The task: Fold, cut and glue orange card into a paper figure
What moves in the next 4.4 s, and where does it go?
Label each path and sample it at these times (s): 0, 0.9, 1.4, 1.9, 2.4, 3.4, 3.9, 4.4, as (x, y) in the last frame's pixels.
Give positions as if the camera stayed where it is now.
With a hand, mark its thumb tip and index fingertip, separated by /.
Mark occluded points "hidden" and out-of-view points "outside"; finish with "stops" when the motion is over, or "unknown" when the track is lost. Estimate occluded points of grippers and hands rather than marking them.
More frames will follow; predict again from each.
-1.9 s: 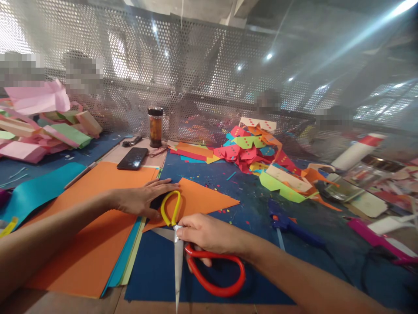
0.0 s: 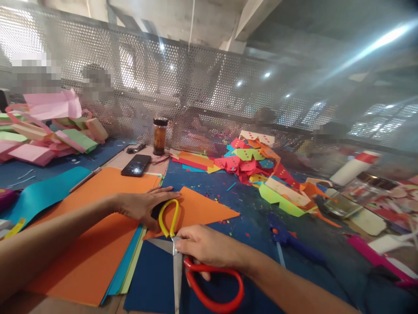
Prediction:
scissors with red and yellow handles: (178, 247) (232, 181) (222, 172) (215, 166) stops
orange card triangle: (195, 209) (195, 209) (195, 209) (192, 204) (238, 180) (273, 195) (276, 199) (282, 193)
orange card triangle: hidden hidden hidden (172, 224) (172, 224) (201, 218) (211, 204) hidden
left hand: (158, 232)/(183, 196) (159, 231)/(182, 205) (152, 224)/(181, 206) (174, 202)/(181, 199) (179, 223)/(188, 191) (181, 244)/(197, 209) (208, 209)/(213, 204) unknown
right hand: (176, 246)/(183, 257) (226, 175)/(224, 185) unknown

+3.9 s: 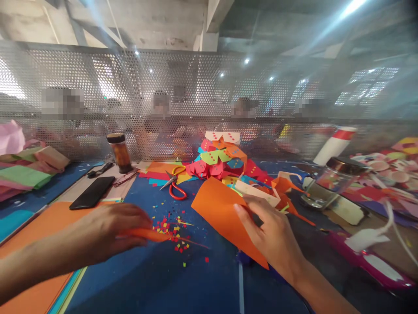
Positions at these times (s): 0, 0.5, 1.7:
orange card triangle: (223, 214) (227, 206) (192, 226)
orange card triangle: (149, 235) hidden (153, 176)
right hand: (239, 206)/(235, 207) (245, 204)/(240, 199) (229, 217)/(214, 213)

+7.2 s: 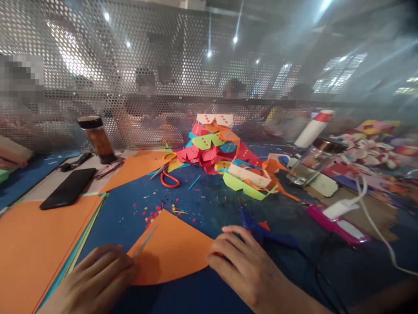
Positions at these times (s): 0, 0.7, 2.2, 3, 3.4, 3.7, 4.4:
orange card triangle: (173, 251) (168, 250) (164, 255) (163, 253) (164, 254) (166, 251) (166, 248)
thin blue paper strip: (146, 241) (146, 241) (133, 228) (110, 220) (106, 215) (109, 223) (115, 246)
left hand: (114, 282)/(138, 271) (136, 282)/(143, 286) (119, 233)/(121, 238) (99, 231)/(103, 230) (111, 235)/(117, 228) (145, 290)/(144, 298) (150, 275)/(145, 292)
right hand: (221, 255)/(208, 265) (194, 277)/(193, 279) (183, 273)/(186, 279) (184, 269)/(186, 275) (183, 269)/(186, 276) (183, 270)/(186, 278) (178, 274)/(182, 278)

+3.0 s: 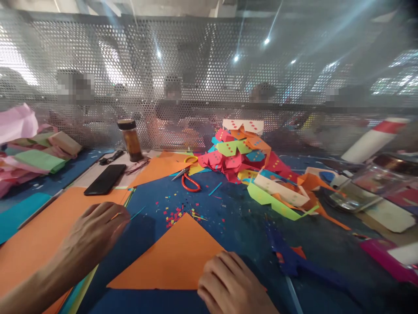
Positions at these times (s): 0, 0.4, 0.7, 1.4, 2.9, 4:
thin blue paper strip: (136, 215) (134, 210) (136, 219) (141, 243) stops
left hand: (127, 224)/(129, 223) (137, 230)/(142, 224) (165, 292)/(162, 299) (169, 278)/(163, 294) (146, 238)/(141, 246) (175, 279)/(172, 290)

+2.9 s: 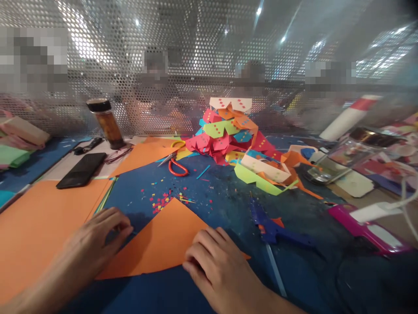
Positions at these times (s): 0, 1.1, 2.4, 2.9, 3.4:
left hand: (132, 225)/(127, 233) (165, 259)/(161, 269) (165, 285)/(178, 271) stops
right hand: (187, 258)/(190, 265) (186, 259)/(191, 266) (196, 256)/(201, 263) (201, 257)/(204, 263) (202, 257)/(206, 262)

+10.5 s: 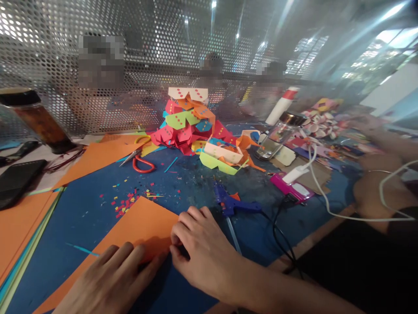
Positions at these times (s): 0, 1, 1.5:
right hand: (174, 243)/(178, 246) (207, 231)/(203, 234) (214, 224)/(210, 229)

